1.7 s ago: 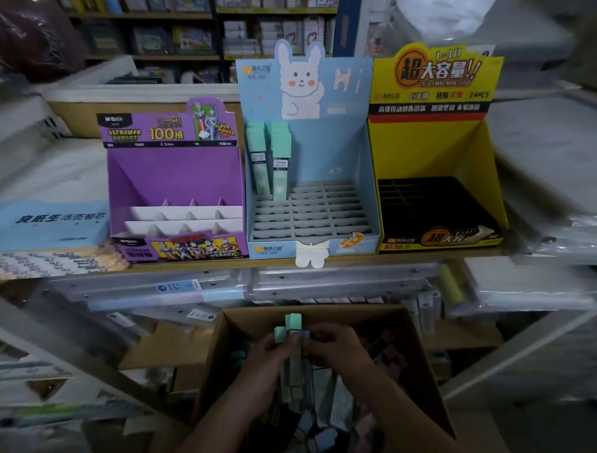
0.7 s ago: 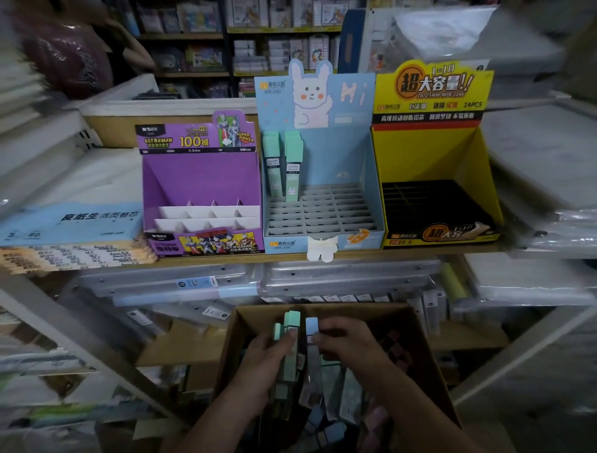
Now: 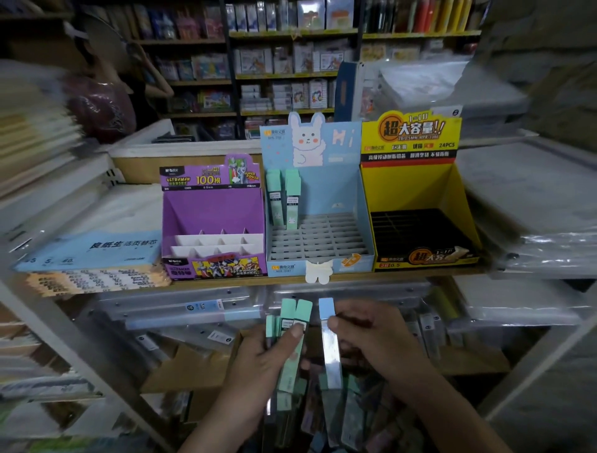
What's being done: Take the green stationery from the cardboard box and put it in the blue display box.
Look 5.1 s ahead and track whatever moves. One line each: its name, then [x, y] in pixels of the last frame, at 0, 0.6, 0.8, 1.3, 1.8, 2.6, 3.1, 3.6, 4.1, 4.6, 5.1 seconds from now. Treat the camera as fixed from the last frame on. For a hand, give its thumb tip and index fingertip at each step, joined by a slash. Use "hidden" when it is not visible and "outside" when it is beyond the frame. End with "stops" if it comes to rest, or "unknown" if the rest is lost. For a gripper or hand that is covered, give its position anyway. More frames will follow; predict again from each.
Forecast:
blue pencil lead case: [330, 344] [331, 234] [329, 203] [322, 190] [310, 193] hidden hidden [304, 206] [304, 206] [304, 206] hidden
green pencil lead case: [295, 346] [287, 257] [289, 237] [288, 219] [287, 216] [300, 218] [307, 203] [287, 190] [276, 197] [279, 198] [275, 201]
green pencil lead case: [286, 322] [271, 233] [272, 215] [273, 197] [271, 195] [285, 200] [262, 217] [237, 215] stops
green pencil lead case: [271, 355] [253, 256] [256, 235] [255, 214] [253, 210] [267, 212] [243, 207] [221, 206] stops
left hand: [298, 324]/[303, 320] [287, 236]/[294, 242] [289, 215]/[297, 219] [287, 195]/[293, 196] [283, 192]/[288, 194] [299, 196]/[304, 198] [271, 193]/[277, 197] [243, 188]/[248, 205] stops
right hand: [331, 320]/[323, 312] [335, 215]/[336, 211] [335, 188]/[340, 183] [330, 172]/[334, 172] [316, 180]/[320, 176] [312, 183]/[312, 194] [312, 180]/[316, 181] [297, 172]/[294, 154] [283, 176]/[280, 167] [284, 179]/[282, 171] [277, 184]/[274, 174]

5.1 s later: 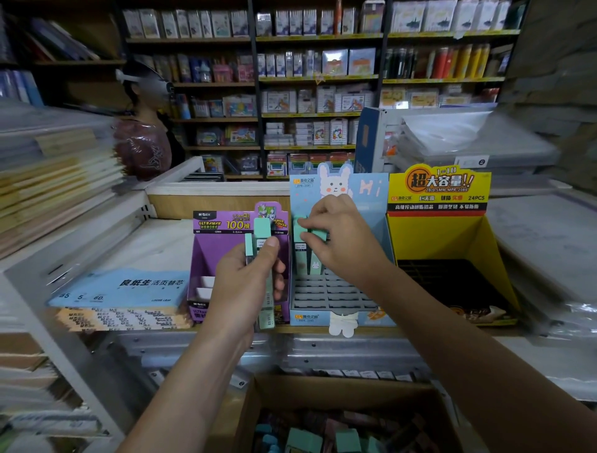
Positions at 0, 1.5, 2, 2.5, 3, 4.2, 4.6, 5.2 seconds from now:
green pencil lead case: [265, 263] [327, 242] [312, 251] [306, 254] hidden [305, 257] stops
green pencil lead case: hidden [259, 285] [261, 282] [267, 280] [293, 282] [327, 245] [321, 247] [318, 251]
green pencil lead case: [249, 253] [241, 253] [238, 251] [246, 250] [263, 252] [243, 258] [253, 279] [267, 273]
left hand: [275, 236]/[277, 253] [261, 234]/[273, 252] [260, 233]/[273, 248] [268, 237]/[279, 243] [306, 242]/[296, 251] [259, 230]/[272, 246] [248, 230]/[265, 249] [261, 225]/[286, 234]
right hand: [304, 232]/[301, 221] [336, 213]/[341, 211] [316, 231]/[320, 225] [312, 237]/[313, 231] [313, 244]/[306, 244] [342, 221]/[339, 216] [334, 221]/[330, 216] [329, 237]/[323, 221]

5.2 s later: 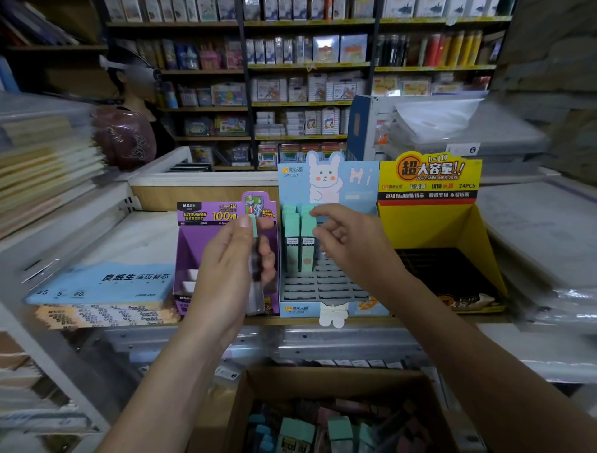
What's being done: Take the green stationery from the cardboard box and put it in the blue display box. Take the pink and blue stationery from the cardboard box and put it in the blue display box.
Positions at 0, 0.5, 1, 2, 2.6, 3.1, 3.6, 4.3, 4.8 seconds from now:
green pencil lead case: [254, 264] [268, 251] [292, 245] [304, 243] stops
left hand: [247, 215]/[274, 224] [262, 229]/[288, 216] [289, 233]/[294, 225] [301, 232]/[297, 224] [300, 241]/[297, 244] [303, 243]/[299, 231] [326, 445]/[330, 444] outside outside
right hand: [318, 228]/[312, 211] [423, 272]/[418, 277] [438, 283]/[441, 308] [439, 279]/[444, 306] [442, 276]/[442, 304] [435, 277]/[442, 304] outside outside outside

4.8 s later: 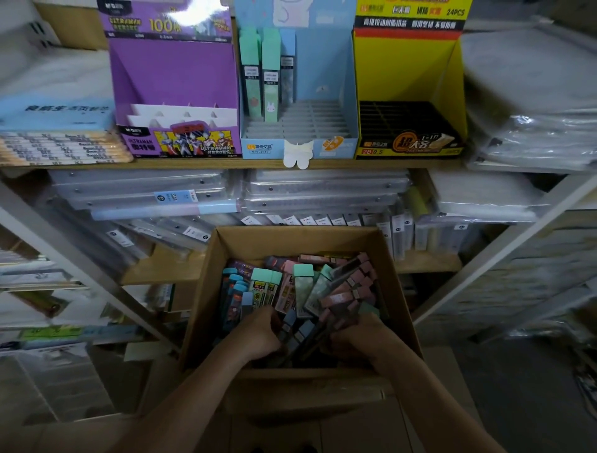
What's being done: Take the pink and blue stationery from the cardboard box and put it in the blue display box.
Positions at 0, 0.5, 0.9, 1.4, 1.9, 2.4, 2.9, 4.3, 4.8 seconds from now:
pink pencil lead case: [314, 334] [303, 341] [302, 332] [289, 331] [294, 291] [330, 188] [350, 71] [337, 61] [336, 64]
blue pencil lead case: [298, 338] [297, 337] [290, 333] [278, 327] [275, 288] [265, 178] [275, 84] [290, 62] [290, 62]
blue pencil lead case: [285, 327] [280, 326] [276, 325] [270, 324] [263, 281] [243, 186] [248, 94] [266, 70] [266, 71]
left hand: [285, 347]/[282, 320] [286, 350]/[286, 328] [287, 349]/[286, 327] [287, 338]/[287, 318] [282, 281]/[288, 274] [269, 172]/[273, 192] [274, 86]/[283, 112] [291, 68]/[297, 76] [291, 69]/[296, 75]
right hand: [331, 333]/[328, 330] [309, 338]/[305, 330] [302, 343]/[297, 331] [291, 331]/[284, 319] [299, 279]/[289, 273] [337, 167]/[333, 151] [369, 11]/[356, 33] [344, 35]/[345, 22] [348, 33]/[342, 29]

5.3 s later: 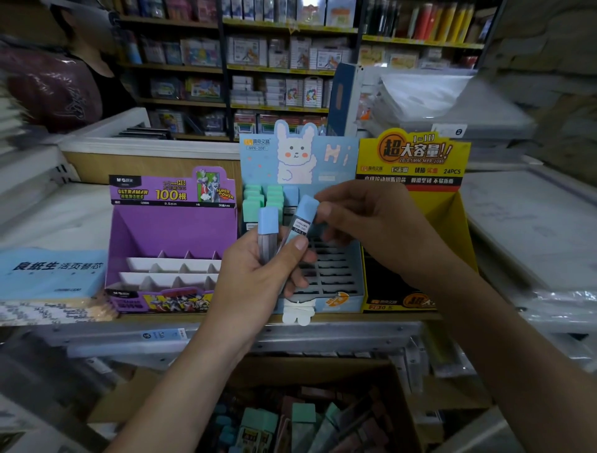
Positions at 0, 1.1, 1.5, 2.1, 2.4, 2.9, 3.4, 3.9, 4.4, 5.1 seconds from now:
blue pencil lead case: [298, 233] [315, 204] [311, 212] [306, 214] [311, 215] stops
blue pencil lead case: [268, 239] [246, 243] [249, 242] [260, 245] [282, 225] [304, 201] [311, 211] [309, 221] [306, 214] [309, 211]
left hand: [298, 238]/[304, 243] [249, 230]/[261, 234] [249, 229]/[265, 232] [259, 228]/[279, 233] [285, 216]/[303, 217] [315, 188]/[309, 173] [320, 197]/[317, 185] [315, 201]/[324, 192] [319, 198]/[320, 193] [308, 199]/[318, 181]
right hand: [323, 209]/[320, 203] [322, 179]/[325, 170] [320, 187]/[317, 181] [317, 201]/[310, 183] [375, 232]/[372, 229] [403, 260]/[401, 278] [405, 260]/[398, 271] stops

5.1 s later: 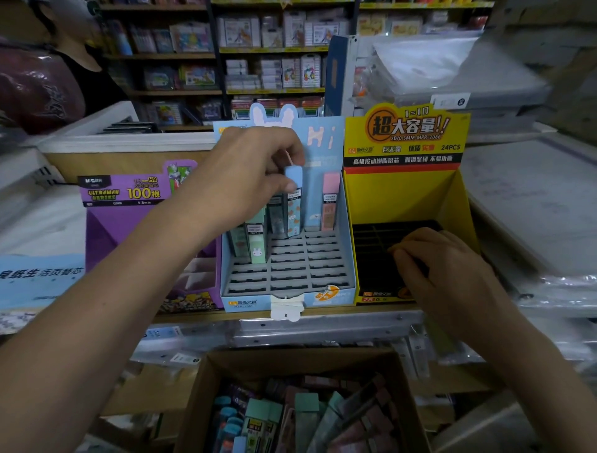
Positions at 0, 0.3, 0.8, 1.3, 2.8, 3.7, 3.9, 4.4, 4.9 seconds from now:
bunch of pink lead cases: [368, 425] [368, 425] [368, 425] [368, 425] [363, 421] [358, 437] [355, 444] outside outside
left hand: [291, 188]/[299, 168] [293, 185]/[302, 172] [291, 194]/[298, 181] [278, 198]/[285, 180] [364, 423]/[354, 392] outside outside outside outside/[350, 452]
right hand: [402, 251]/[393, 259] [401, 251]/[392, 259] [400, 251]/[391, 258] [401, 245]/[403, 267] [357, 438]/[363, 418] [353, 452]/[357, 428] outside/[357, 430] outside/[345, 442] outside/[338, 452]

